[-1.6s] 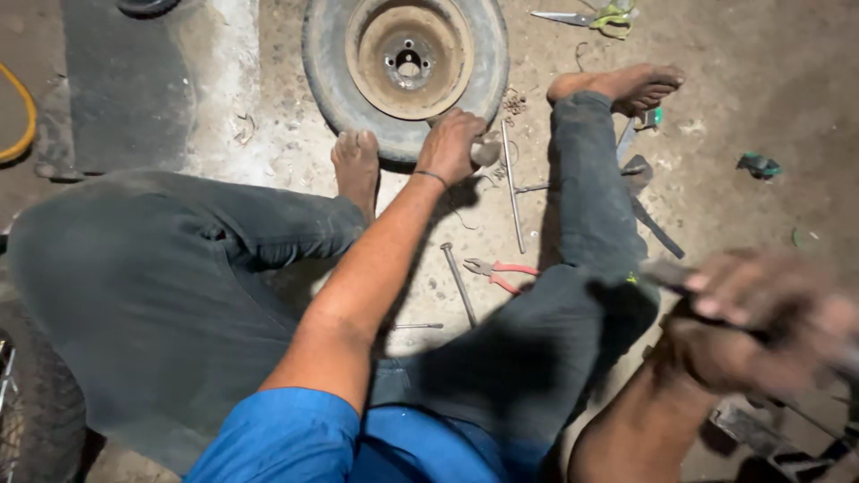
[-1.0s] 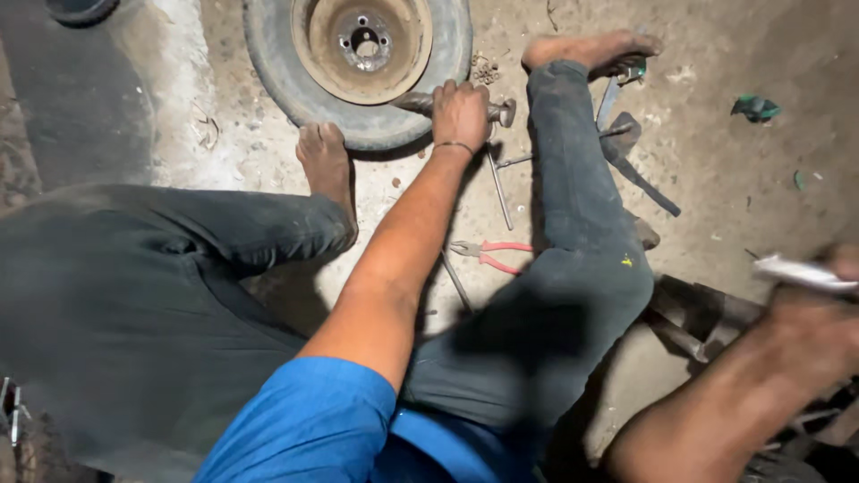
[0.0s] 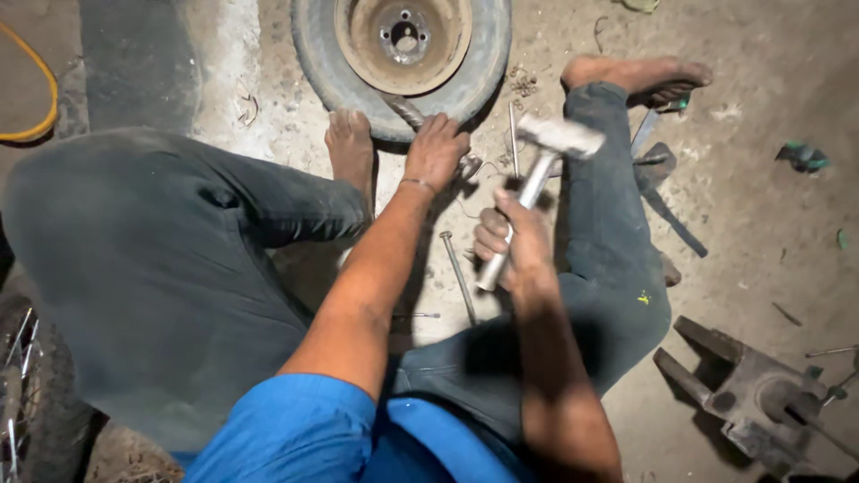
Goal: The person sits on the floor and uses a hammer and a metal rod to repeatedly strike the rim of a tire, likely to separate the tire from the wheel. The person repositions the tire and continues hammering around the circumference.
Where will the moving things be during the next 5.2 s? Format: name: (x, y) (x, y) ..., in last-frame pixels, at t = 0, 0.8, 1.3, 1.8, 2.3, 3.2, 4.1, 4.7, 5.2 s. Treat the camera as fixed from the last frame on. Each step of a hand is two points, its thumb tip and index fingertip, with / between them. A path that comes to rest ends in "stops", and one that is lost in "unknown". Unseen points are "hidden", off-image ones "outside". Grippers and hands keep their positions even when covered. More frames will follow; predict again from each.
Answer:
small worn grey tire: (401, 40) (401, 40) (401, 40) (401, 40) (401, 40) (407, 26) (411, 111) (403, 106) (543, 112)
rusty wheel rim half: (404, 34) (404, 34) (404, 34) (404, 34) (404, 34) (410, 24) (426, 113) (406, 128) (406, 128)
steel-handled hammer: (540, 172) (432, 250) (431, 201) (560, 152) (595, 200) (613, 142) (671, 148) (524, 165) hidden
thick ribbed metal chisel rod: (429, 131) (395, 133) (366, 126) (444, 126) (473, 121) (487, 247) stops
left hand: (460, 149)/(457, 148) (425, 149)/(411, 131) (387, 133)/(393, 127) (476, 129)/(479, 110) (493, 128)/(496, 109) (445, 140)/(444, 99) (300, 41)/(344, 43) (300, 37)/(338, 45) (467, 54)/(464, 65)
right hand: (504, 201)/(507, 208) (463, 234)/(469, 226) (457, 208)/(463, 195) (568, 151)/(575, 143) (543, 170)/(550, 187) (526, 147)/(529, 165) (582, 143)/(589, 138) (504, 167)/(497, 183) (541, 138)/(618, 137)

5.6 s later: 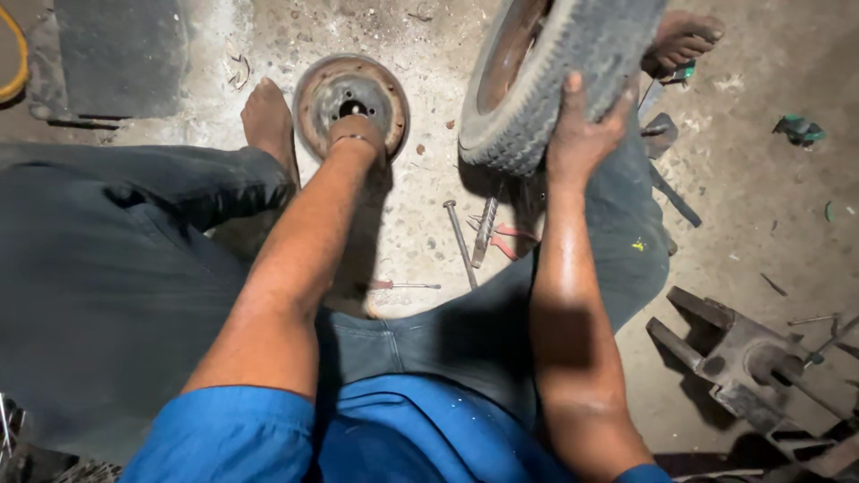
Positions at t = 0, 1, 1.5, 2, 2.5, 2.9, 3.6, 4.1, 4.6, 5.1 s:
small worn grey tire: (561, 67) (421, 28) (390, 49) (362, 69) (368, 22) (366, 12) outside outside (353, 2) (353, 8)
rusty wheel rim half: (352, 107) (390, 207) stops
thin flat-tipped tire lever: (462, 244) (462, 244) (462, 244) (467, 244) (632, 109) (453, 112) (433, 42) (437, 117) (439, 106) (430, 119)
left hand: (374, 152)/(366, 141) (421, 90)/(413, 81) unknown
right hand: (570, 80)/(625, 71) (500, 99)/(510, 86) (481, 163)/(491, 168) (446, 214)/(458, 202) (547, 140)/(548, 131) (470, 158)/(483, 159) (453, 90)/(452, 74) (447, 154)/(456, 150) (444, 149)/(442, 139) (415, 143)/(422, 154)

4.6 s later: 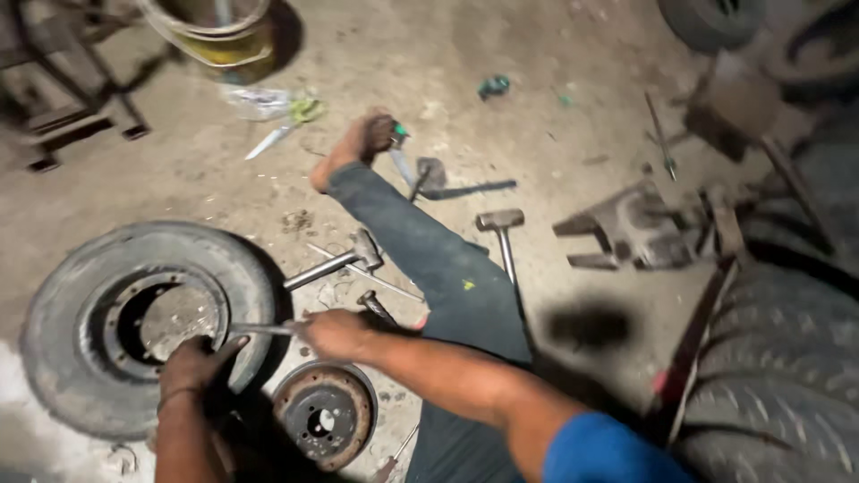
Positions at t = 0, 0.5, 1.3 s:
left hand: (244, 341)/(209, 347) (231, 350)/(201, 363) (231, 350)/(195, 358)
right hand: (310, 338)/(302, 332) (286, 358)/(303, 354) (303, 338)/(284, 328)

